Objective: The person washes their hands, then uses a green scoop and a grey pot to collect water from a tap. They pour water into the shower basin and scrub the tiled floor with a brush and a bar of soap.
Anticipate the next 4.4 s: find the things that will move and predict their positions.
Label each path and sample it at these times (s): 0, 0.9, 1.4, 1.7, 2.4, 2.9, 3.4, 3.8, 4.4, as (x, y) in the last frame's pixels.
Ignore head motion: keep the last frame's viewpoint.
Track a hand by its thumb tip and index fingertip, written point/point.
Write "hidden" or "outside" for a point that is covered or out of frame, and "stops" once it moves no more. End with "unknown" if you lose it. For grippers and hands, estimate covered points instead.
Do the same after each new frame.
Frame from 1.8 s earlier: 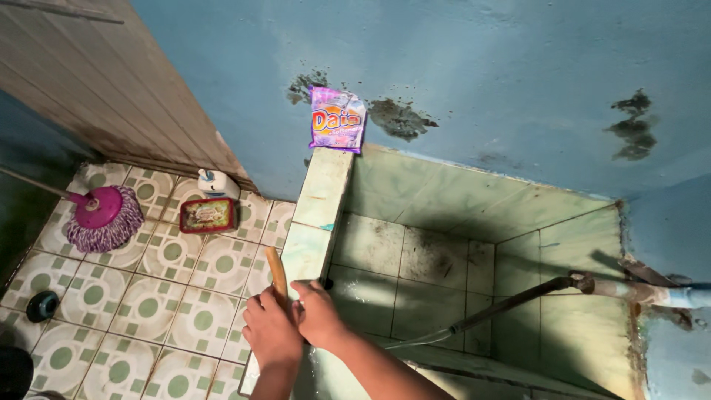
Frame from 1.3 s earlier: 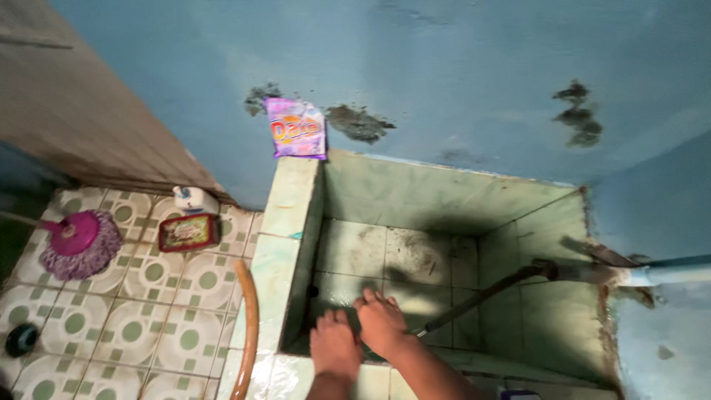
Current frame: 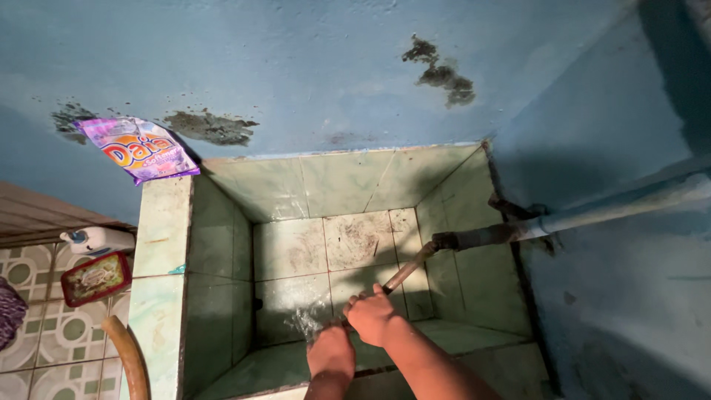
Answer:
short dark tap hose: (404, 272) (416, 270) (413, 264) (409, 260) (393, 269) (393, 293) stops
left hand: (342, 334)/(341, 332) (330, 319)/(348, 325) (329, 312)/(340, 312) (325, 300)/(315, 293) (310, 308)/(326, 307) (300, 323)/(313, 320) (314, 323)/(330, 325) (310, 323)/(328, 327) (293, 262)/(317, 267)
right hand: (366, 328)/(353, 312) (341, 319)/(358, 301) (336, 298)/(352, 289) (330, 293)/(348, 288) (320, 315)/(319, 307) (306, 320)/(304, 321) (329, 327)/(323, 327) (333, 331)/(326, 325) (296, 268)/(292, 261)

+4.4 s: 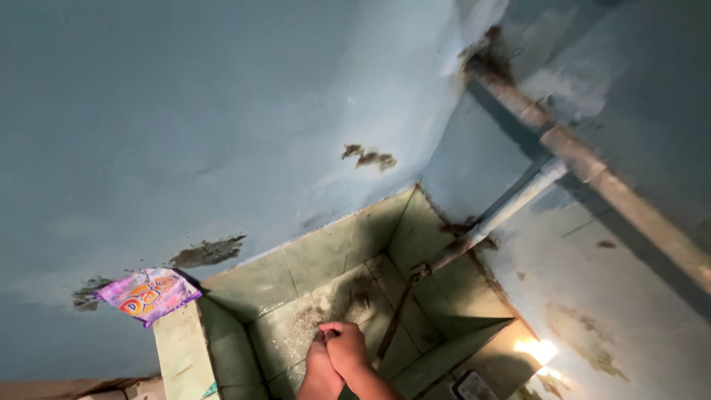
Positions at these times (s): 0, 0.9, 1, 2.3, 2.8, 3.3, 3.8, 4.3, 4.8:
left hand: (319, 328)/(337, 325) (377, 295)/(391, 296) (379, 287)/(393, 290) (539, 63)/(518, 49) outside outside outside outside outside
right hand: (327, 329)/(321, 326) (383, 291)/(380, 297) (389, 285)/(387, 286) (611, 53)/(631, 9) outside outside outside outside outside

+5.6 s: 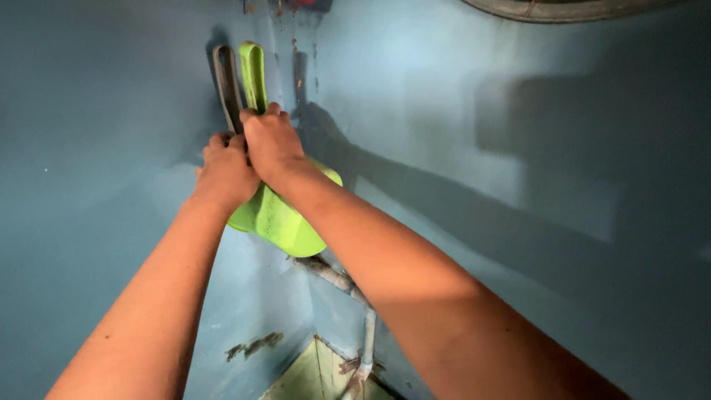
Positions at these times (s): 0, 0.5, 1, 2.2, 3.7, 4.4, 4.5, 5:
green plastic scoop: (286, 211) (278, 218) (276, 219) (265, 325) outside outside outside outside
grey plastic pot with handle: (231, 156) (218, 156) (204, 181) (199, 303) outside outside outside outside
left hand: (259, 163)/(246, 136) (255, 162)/(242, 131) (256, 161)/(247, 138) (243, 227)/(216, 217) (226, 356)/(211, 353) outside/(247, 373) outside/(250, 381) outside/(244, 391)
right hand: (255, 141)/(248, 120) (251, 140)/(246, 123) (252, 148)/(249, 127) (250, 233)/(237, 212) (248, 358)/(255, 303) (316, 348)/(344, 331) (317, 355)/(344, 339) (311, 355)/(338, 346)

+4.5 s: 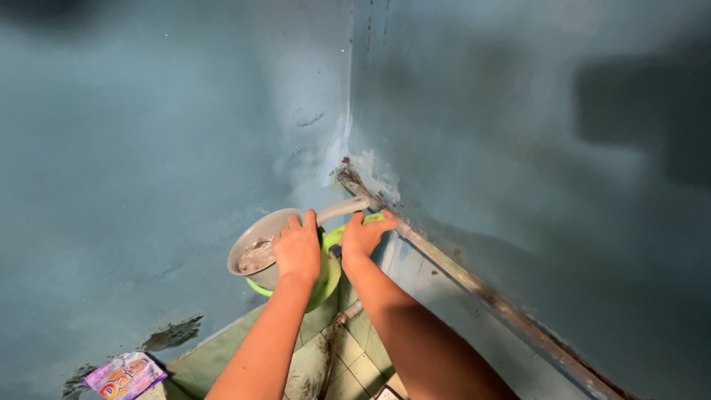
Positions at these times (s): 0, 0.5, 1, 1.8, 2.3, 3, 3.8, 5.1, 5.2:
green plastic scoop: (317, 281) (309, 289) (296, 299) (260, 295) (253, 292) (266, 282) (283, 285) (290, 270) (290, 269)
grey plastic pot with handle: (262, 250) (253, 258) (239, 272) (215, 251) (201, 249) (207, 258) (265, 259) (266, 239) (265, 237)
crumpled clear plastic wrapper: (256, 257) (249, 264) (235, 276) (208, 252) (194, 253) (196, 268) hidden hidden hidden
left hand: (307, 239)/(307, 220) (300, 237)/(301, 226) (284, 239)/(285, 230) (266, 249)/(275, 236) (256, 244)/(263, 231) (256, 232)/(261, 219) (253, 215)/(239, 212) (206, 239)/(202, 244) (200, 246)/(206, 253)
right hand: (359, 216)/(381, 212) (356, 214)/(376, 215) (336, 221)/(347, 217) (301, 283)/(315, 286) (294, 287)/(305, 284) (291, 302)/(298, 298) (296, 309)/(310, 305) (302, 311)/(310, 313) (301, 311)/(309, 313)

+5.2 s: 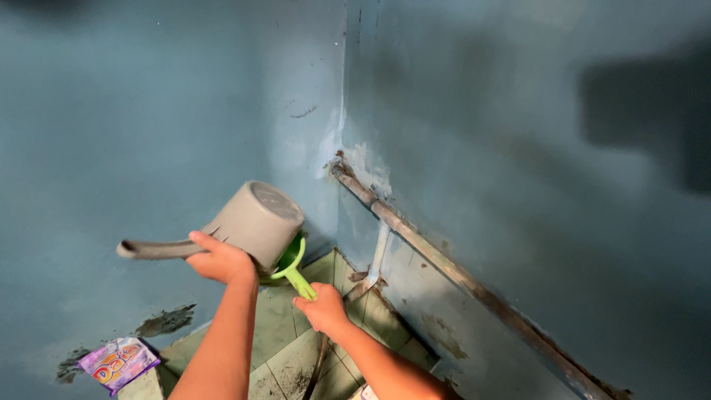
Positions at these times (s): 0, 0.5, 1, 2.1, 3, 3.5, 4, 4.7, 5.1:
green plastic scoop: (284, 257) (282, 254) (242, 270) outside outside outside hidden hidden hidden
grey plastic pot with handle: (259, 226) (242, 233) (202, 247) outside outside outside hidden hidden hidden
left hand: (193, 234)/(201, 241) (176, 275)/(197, 264) (125, 296)/(148, 282) outside outside unknown
right hand: (294, 298)/(303, 300) (291, 301)/(301, 305) (260, 312)/(274, 316) outside outside outside outside outside unknown

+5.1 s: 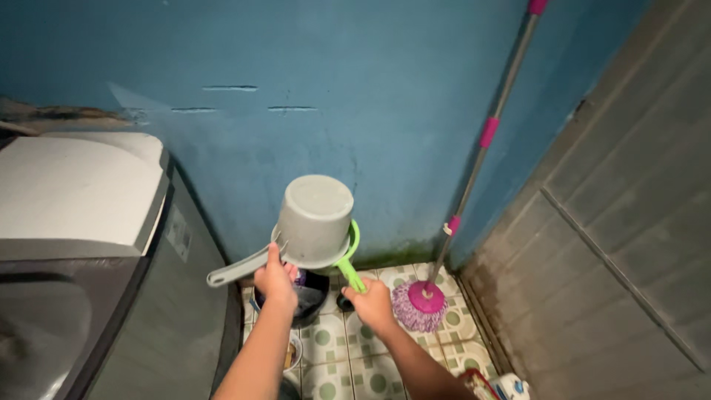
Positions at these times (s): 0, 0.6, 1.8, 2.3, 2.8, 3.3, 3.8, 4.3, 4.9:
green plastic scoop: (347, 244) (341, 252) (327, 270) (279, 301) stops
grey plastic pot with handle: (314, 220) (314, 233) (312, 238) (306, 249) (306, 250) (316, 228) (309, 237) (350, 245) (406, 269)
left hand: (272, 245)/(277, 249) (283, 255)/(287, 260) (296, 263)/(301, 261) (291, 276)/(294, 276) (288, 281)/(292, 284) (298, 241)/(289, 231) (310, 263)/(309, 237) (338, 286)/(344, 261) (374, 302)/(390, 284)
right hand: (346, 288)/(353, 291) (339, 287)/(345, 289) (325, 283)/(331, 287) (328, 283)/(331, 287) (315, 259)/(322, 266) (284, 238)/(286, 250) (313, 264)/(302, 263) (348, 287)/(341, 282) (388, 308)/(385, 297)

